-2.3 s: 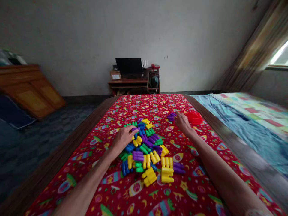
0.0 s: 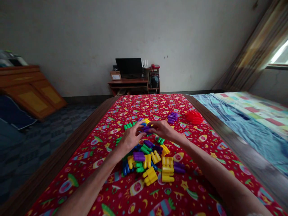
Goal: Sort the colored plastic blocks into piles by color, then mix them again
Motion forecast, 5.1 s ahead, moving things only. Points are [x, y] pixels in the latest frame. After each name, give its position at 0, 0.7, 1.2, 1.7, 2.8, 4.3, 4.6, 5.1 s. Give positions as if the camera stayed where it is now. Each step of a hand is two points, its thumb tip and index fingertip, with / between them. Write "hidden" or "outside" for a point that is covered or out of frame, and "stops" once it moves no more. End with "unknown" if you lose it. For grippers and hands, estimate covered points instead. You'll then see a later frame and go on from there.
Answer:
purple plastic block: [146, 129] [172, 117] [181, 119] hidden hidden hidden hidden hidden
purple plastic block: [140, 120] [140, 119] [150, 128] [177, 118] hidden hidden hidden hidden
purple plastic block: [139, 157] [139, 157] [139, 157] [139, 157] [139, 157] [173, 115] hidden hidden
purple plastic block: [158, 149] [158, 149] [158, 149] [158, 149] [158, 149] [158, 149] [159, 149] [154, 123]
left hand: [145, 133]/[145, 122] [141, 120]/[142, 116] [145, 129]/[148, 122] [150, 157]/[156, 146] [143, 140]/[146, 140] [150, 143]/[153, 139] [160, 153]/[164, 148] [150, 132]/[148, 126]
right hand: [150, 130]/[147, 128] [172, 114]/[172, 114] [154, 126]/[150, 127] [179, 115]/[178, 118] [152, 143]/[150, 142] [176, 116]/[172, 114] [175, 115]/[169, 112] [155, 124]/[156, 127]

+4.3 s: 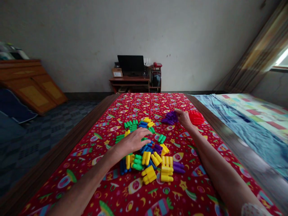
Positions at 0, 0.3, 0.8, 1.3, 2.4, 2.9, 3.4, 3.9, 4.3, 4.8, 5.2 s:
purple plastic block: [158, 149] [158, 148] [155, 122] [177, 116] hidden hidden hidden hidden hidden hidden hidden
purple plastic block: [179, 167] [179, 167] [179, 167] [179, 167] [165, 122] [166, 123] hidden hidden hidden hidden hidden
purple plastic block: hidden hidden hidden hidden hidden hidden [151, 154] [148, 137] [171, 109] hidden hidden
left hand: [150, 142]/[153, 138] [159, 153]/[164, 147] [150, 131]/[149, 125] [177, 197]/[186, 173] [135, 122]/[137, 122] [133, 129]/[135, 123] [125, 123]/[127, 121] stops
right hand: [177, 115]/[172, 113] [176, 114]/[170, 111] [155, 123]/[156, 126] [176, 115]/[178, 117] [167, 122]/[167, 124] [150, 160]/[148, 158] [156, 152]/[152, 151] [151, 135]/[152, 136] [173, 109]/[172, 110] [166, 116]/[165, 119] [165, 123]/[162, 126]

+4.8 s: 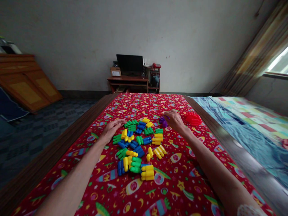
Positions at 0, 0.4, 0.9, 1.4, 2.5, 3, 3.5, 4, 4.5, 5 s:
blue plastic block: [141, 126] [141, 126] [141, 126] [141, 126] [141, 126] [151, 125] [163, 125] [199, 133] [201, 135] [201, 135]
blue plastic block: hidden hidden hidden hidden hidden hidden [140, 138] [139, 132] [156, 138] [197, 128]
left hand: [124, 123]/[125, 122] [124, 124]/[125, 122] [123, 124]/[125, 122] [123, 124]/[125, 122] [124, 124]/[126, 123] [125, 123]/[126, 118] [139, 129]/[142, 128] [142, 134]/[143, 129] [156, 135]/[156, 128] [148, 141]/[149, 136]
right hand: [165, 117]/[164, 120] [164, 123]/[161, 126] [165, 119]/[169, 108] [161, 120]/[165, 111] [166, 112]/[168, 109] [142, 127]/[140, 124] [164, 126]/[159, 122] [207, 129]/[204, 130] [155, 144]/[149, 137] [197, 123]/[193, 122]

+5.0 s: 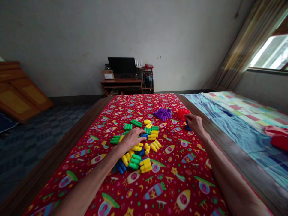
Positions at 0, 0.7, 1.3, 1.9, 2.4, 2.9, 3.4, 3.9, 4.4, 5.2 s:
blue plastic block: [187, 122] [193, 131] [193, 131] hidden hidden hidden hidden hidden hidden hidden
blue plastic block: [144, 136] [149, 132] [194, 120] hidden hidden hidden hidden hidden hidden hidden
blue plastic block: hidden hidden [126, 141] [137, 140] [161, 126] [185, 128] [190, 131] hidden hidden hidden
blue plastic block: hidden hidden hidden hidden hidden [127, 145] [154, 134] [187, 125] hidden hidden
blue plastic block: hidden hidden hidden hidden hidden hidden hidden [125, 142] [125, 139] [186, 124]
left hand: [144, 138]/[145, 134] [150, 136]/[149, 126] [130, 135]/[130, 137] [135, 143]/[136, 140] [137, 143]/[143, 134] [126, 141]/[129, 138] [153, 138]/[153, 127] [127, 144]/[128, 139] [127, 139]/[126, 138] [142, 155]/[141, 146]
right hand: [187, 117]/[183, 117] [160, 131]/[157, 128] [196, 121]/[196, 122] [178, 122]/[180, 127] [163, 129]/[162, 129] [192, 129]/[186, 129] [156, 135]/[156, 138] [190, 122]/[191, 123] [184, 117]/[182, 120] [186, 122]/[186, 124]

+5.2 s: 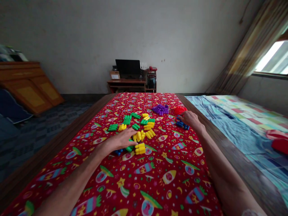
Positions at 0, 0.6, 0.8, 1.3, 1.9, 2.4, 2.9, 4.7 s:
blue plastic block: hidden [136, 138] [136, 138] [144, 126] [183, 120] hidden hidden hidden
blue plastic block: [119, 152] [119, 152] [119, 152] [119, 152] [119, 152] [119, 152] hidden [188, 116]
left hand: [136, 142]/[137, 135] [127, 130]/[128, 121] [134, 138]/[134, 133] [145, 134]/[144, 124] [137, 136]/[138, 128] [127, 137]/[129, 130] unknown
right hand: [180, 117]/[180, 118] [164, 120]/[164, 124] [149, 133]/[150, 138] [148, 128]/[148, 130] [185, 125]/[187, 125] [141, 144]/[139, 142] [144, 145]/[142, 143] [188, 116]/[188, 119]

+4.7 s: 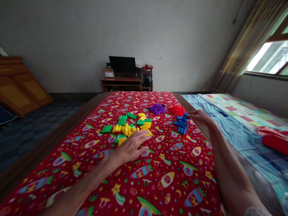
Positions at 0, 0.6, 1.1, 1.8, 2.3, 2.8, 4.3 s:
left hand: [146, 147]/[150, 138] [142, 142]/[148, 138] [112, 123]/[116, 119] [109, 124]/[114, 121] [117, 129]/[120, 127] stops
right hand: [186, 115]/[186, 118] [190, 122]/[192, 123] [155, 128]/[153, 127] [128, 118]/[126, 121] [131, 125]/[133, 126] [135, 131]/[136, 133] [148, 123]/[147, 124]

